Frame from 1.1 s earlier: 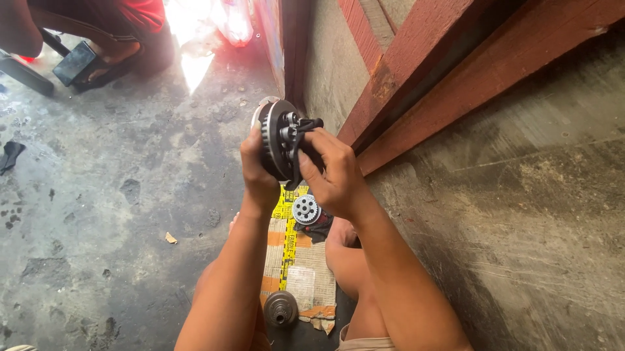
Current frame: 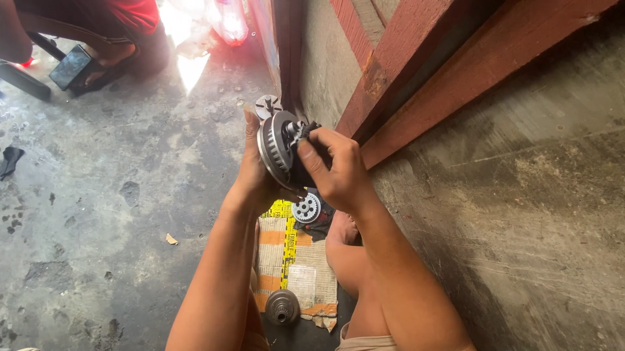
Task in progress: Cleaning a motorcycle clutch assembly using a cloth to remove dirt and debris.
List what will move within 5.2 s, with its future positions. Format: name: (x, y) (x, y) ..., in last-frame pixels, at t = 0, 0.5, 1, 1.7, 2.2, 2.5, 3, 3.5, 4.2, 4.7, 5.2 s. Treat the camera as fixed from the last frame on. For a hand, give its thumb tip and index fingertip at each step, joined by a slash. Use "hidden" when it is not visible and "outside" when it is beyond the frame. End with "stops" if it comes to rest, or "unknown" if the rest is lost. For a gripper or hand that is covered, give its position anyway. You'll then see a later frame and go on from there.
silver ribbed clutch hub assembly: (283, 149) (303, 141) (300, 146) (298, 149) (297, 135) (282, 145) (299, 131) (277, 144) (270, 152) (300, 136) (312, 135)
black cleaning cloth: (302, 151) (328, 125) (322, 128) (321, 151) (327, 144) (315, 150) (330, 143) (304, 152) (290, 158) (328, 144) (348, 121)
left hand: (238, 110)/(307, 143) (312, 143)/(282, 97) (261, 116)/(295, 163) (259, 119)/(300, 157) (286, 121)/(284, 97) (251, 106)/(291, 140) (301, 132)/(282, 88) (257, 114)/(290, 126) (235, 115)/(275, 119) (270, 114)/(299, 167) (286, 115)/(296, 105)
right hand: (299, 139)/(302, 158) (325, 121)/(309, 146) (310, 125)/(305, 157) (315, 127)/(310, 162) (335, 121)/(323, 132) (329, 138)/(307, 149) (348, 126)/(323, 124) (315, 143)/(291, 140) (301, 151)/(279, 154) (336, 127)/(309, 124) (339, 124)/(326, 138)

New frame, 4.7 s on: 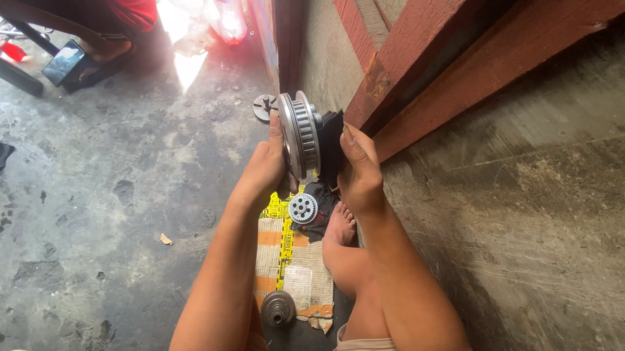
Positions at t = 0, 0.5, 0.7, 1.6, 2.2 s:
silver ribbed clutch hub assembly: (301, 136) (314, 135) (310, 138) (300, 133) (286, 142)
black cleaning cloth: (330, 144) (351, 122) (342, 120) (334, 131) (319, 143)
left hand: (271, 112)/(300, 166) (288, 114)/(298, 104) (300, 128)/(295, 109) (301, 134)/(278, 84) (258, 116)/(292, 151)
right hand: (339, 127)/(311, 123) (342, 124)/(328, 138) (336, 121)/(320, 145) (312, 137)/(311, 148) (288, 160)/(299, 155)

